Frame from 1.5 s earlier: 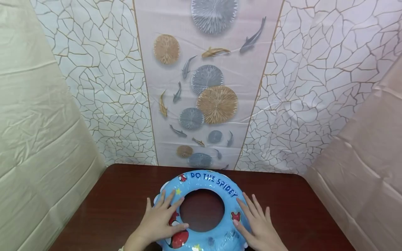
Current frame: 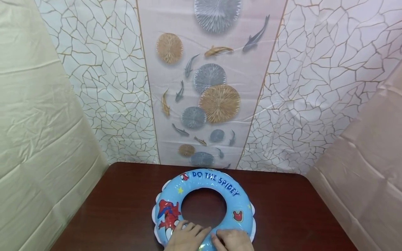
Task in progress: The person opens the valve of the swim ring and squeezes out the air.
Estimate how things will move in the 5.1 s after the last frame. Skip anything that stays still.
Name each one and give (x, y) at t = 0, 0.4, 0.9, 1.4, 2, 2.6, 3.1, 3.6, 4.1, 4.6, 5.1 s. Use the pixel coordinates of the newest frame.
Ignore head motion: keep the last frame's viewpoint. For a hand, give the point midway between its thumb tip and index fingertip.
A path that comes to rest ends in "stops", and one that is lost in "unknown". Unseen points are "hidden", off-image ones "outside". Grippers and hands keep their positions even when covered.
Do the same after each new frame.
left hand: (215, 240) (217, 240) (208, 240) (212, 244) (212, 245) (211, 244) (212, 245) (213, 245) (212, 246) (208, 240) (207, 244)
right hand: (220, 238) (228, 228) (228, 232) (223, 244) (223, 247) (223, 244) stops

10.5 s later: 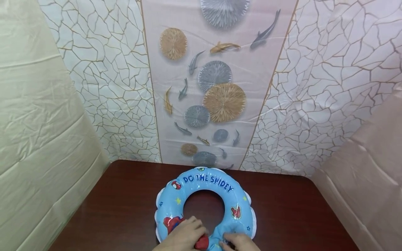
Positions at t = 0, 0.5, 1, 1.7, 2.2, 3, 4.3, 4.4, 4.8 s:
left hand: (212, 238) (189, 216) (194, 222) (193, 225) stops

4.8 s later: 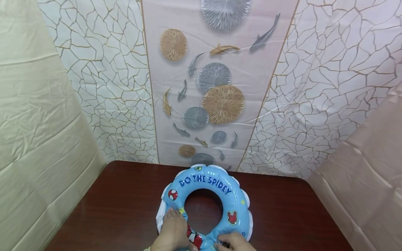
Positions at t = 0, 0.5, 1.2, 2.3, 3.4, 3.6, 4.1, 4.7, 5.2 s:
left hand: (191, 228) (191, 228) (191, 228) (192, 232) (196, 237) (196, 237) (201, 214) (200, 222) (201, 220)
right hand: (221, 246) (221, 247) (221, 247) (222, 246) (224, 245) (224, 244) (230, 239) (228, 237) (228, 233)

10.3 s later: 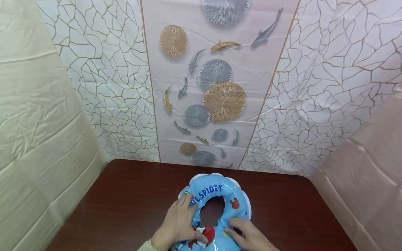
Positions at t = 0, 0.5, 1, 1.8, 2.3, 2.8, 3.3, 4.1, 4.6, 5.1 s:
left hand: (207, 217) (207, 217) (208, 219) (209, 221) (209, 221) (209, 222) (209, 221) (209, 223) (210, 237) (212, 215)
right hand: (231, 230) (230, 232) (229, 233) (229, 234) (228, 234) (228, 234) (228, 234) (227, 231) (227, 225) (230, 221)

